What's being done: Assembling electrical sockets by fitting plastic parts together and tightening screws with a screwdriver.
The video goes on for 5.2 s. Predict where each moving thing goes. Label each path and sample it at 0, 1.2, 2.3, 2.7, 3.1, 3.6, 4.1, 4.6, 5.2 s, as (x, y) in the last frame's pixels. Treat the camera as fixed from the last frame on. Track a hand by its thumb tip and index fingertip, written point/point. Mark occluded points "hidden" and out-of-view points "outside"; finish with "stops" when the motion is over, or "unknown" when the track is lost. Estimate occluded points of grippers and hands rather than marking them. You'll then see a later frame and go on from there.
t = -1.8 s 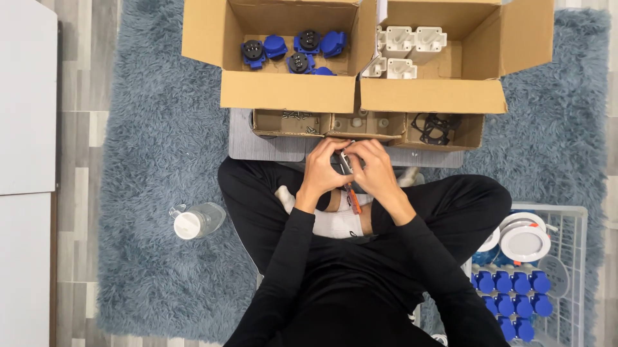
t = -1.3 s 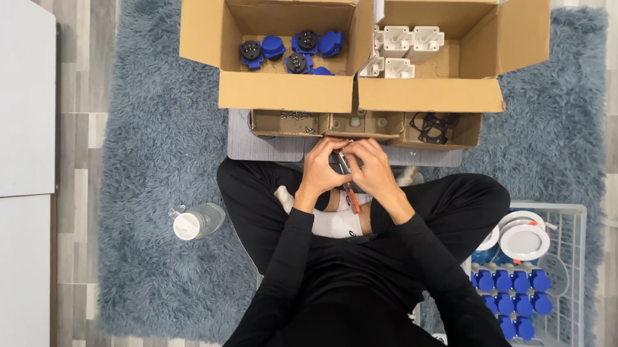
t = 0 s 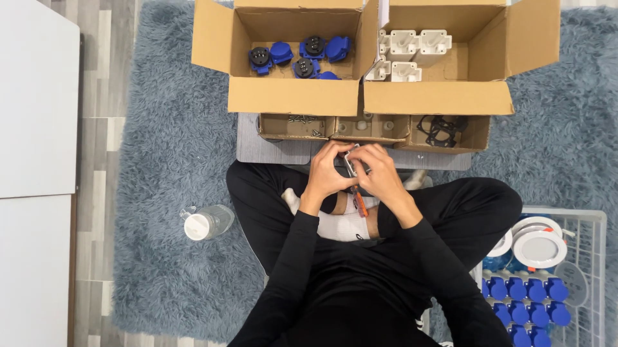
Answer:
right hand: (354, 160)/(347, 159) (354, 158)/(349, 154) (365, 154)/(361, 151) (358, 150)/(354, 146) (358, 152)/(352, 150) (389, 157)/(389, 149) (376, 157)/(375, 153) (355, 153)/(349, 150) (354, 156)/(348, 155)

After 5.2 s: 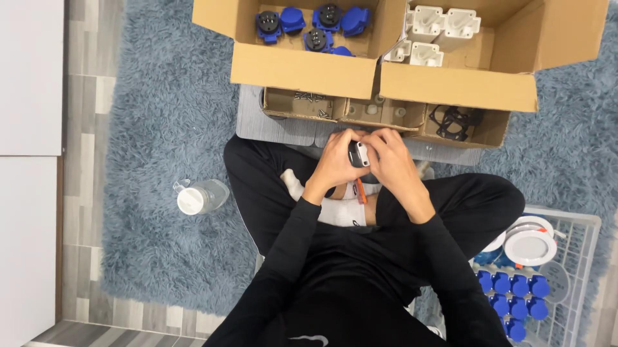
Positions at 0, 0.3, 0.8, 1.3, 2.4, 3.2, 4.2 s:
left hand: (374, 171)/(360, 142) (375, 172)/(363, 143) (374, 172)/(364, 143) (374, 172)/(364, 144) (375, 173)/(366, 143) (371, 170)/(365, 141) (372, 163)/(374, 129)
right hand: (369, 144)/(363, 142) (371, 145)/(364, 142) (375, 146)/(364, 145) (375, 148)/(366, 145) (375, 148)/(367, 146) (388, 159)/(382, 158) (392, 147)/(388, 140)

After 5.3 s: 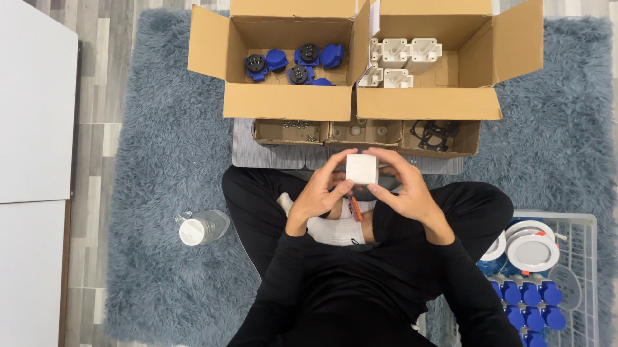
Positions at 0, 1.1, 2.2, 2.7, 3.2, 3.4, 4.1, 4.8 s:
white plastic socket housing: (361, 169) (444, 77) (439, 83) stops
assembled white socket with blue cap: (535, 341) (535, 341) (535, 341) (535, 341) (535, 341) (535, 341) (585, 332) (358, 181)
left hand: (352, 183)/(355, 151) (347, 176)/(346, 166) (354, 203)/(352, 198) (361, 206)/(360, 200) (381, 194)/(378, 187) (383, 191)/(379, 185) (377, 195)/(377, 188) (367, 196)/(358, 174)
right hand: (367, 187)/(369, 151) (443, 78)/(468, 68) (520, 313)/(558, 321) (494, 321)/(520, 332) (567, 332)/(572, 336) (568, 321)/(579, 315) (562, 338)/(576, 329) (376, 192)/(375, 172)

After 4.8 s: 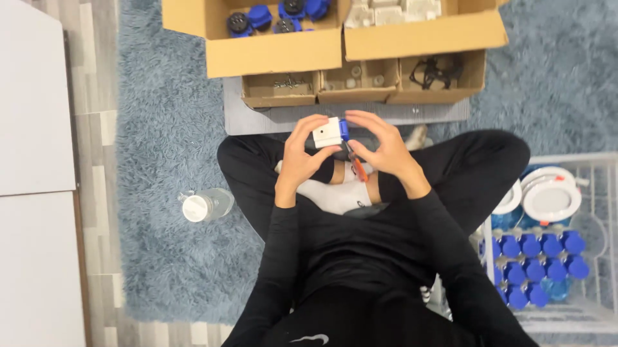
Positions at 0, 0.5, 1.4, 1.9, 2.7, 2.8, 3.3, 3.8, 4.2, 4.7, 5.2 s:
assembled white socket with blue cap: (330, 133) (324, 121) (324, 130) (323, 128) (322, 129) (322, 130) (325, 130) (328, 127) (321, 126) (327, 126) (328, 124)
orange-handled screwdriver: (357, 166) (357, 166) (357, 166) (357, 166) (357, 166) (357, 166) (357, 166) (357, 166) (346, 161) (366, 153) (429, 140)
left hand: (341, 148)/(328, 122) (335, 134)/(325, 109) (333, 128)/(316, 121) (327, 126)/(315, 122) (331, 123)/(313, 125) (332, 127)/(319, 122) (330, 119)/(328, 114) (341, 131)/(335, 120) (336, 132)/(329, 121) (340, 135)/(332, 122) (341, 134)/(334, 121)
right hand: (350, 143)/(347, 119) (365, 129)/(367, 116) (320, 142)/(326, 114) (321, 140)/(326, 114) (320, 140)/(326, 114) (320, 140)/(326, 115) (320, 137)/(328, 115) (323, 136)/(330, 110) (336, 172)/(336, 159) (363, 165)/(357, 157) (453, 149)/(445, 140)

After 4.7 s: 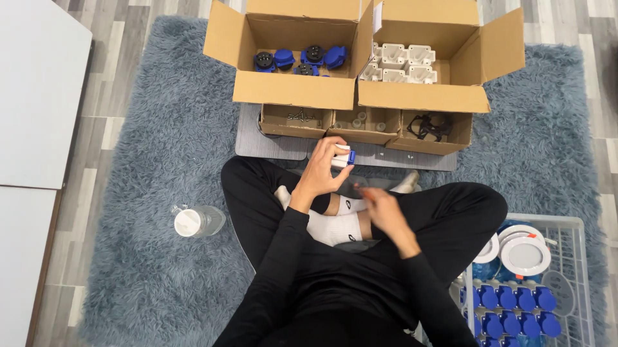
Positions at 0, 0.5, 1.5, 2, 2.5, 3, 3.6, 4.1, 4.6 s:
orange-handled screwdriver: (367, 194) (427, 186) (426, 183) (420, 186) (418, 183) (421, 183) stops
right hand: (366, 200)/(361, 193) (450, 191)/(442, 183) (432, 186)/(430, 177) (427, 183)/(423, 181) (434, 175)/(423, 176) (436, 173)/(425, 174) (431, 183)/(432, 177) (435, 176)/(426, 175) (428, 185)/(431, 176)

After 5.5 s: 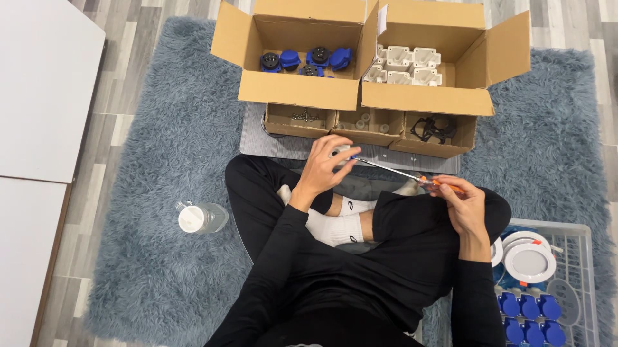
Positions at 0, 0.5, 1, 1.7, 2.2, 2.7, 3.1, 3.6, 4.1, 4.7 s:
left hand: (355, 160)/(360, 149) (319, 126)/(320, 126) (346, 168)/(348, 139) (339, 172)/(350, 158) (350, 165)/(347, 162) (350, 164)/(351, 156) (353, 164)/(353, 156) stops
right hand: (443, 185)/(440, 179) (442, 186)/(439, 180) (439, 184)/(438, 173) (445, 180)/(439, 175) (441, 180)/(436, 176) (436, 179)/(428, 176) (426, 187)/(428, 175) (427, 187)/(431, 176) (431, 181)/(429, 175) (430, 181)/(430, 172)

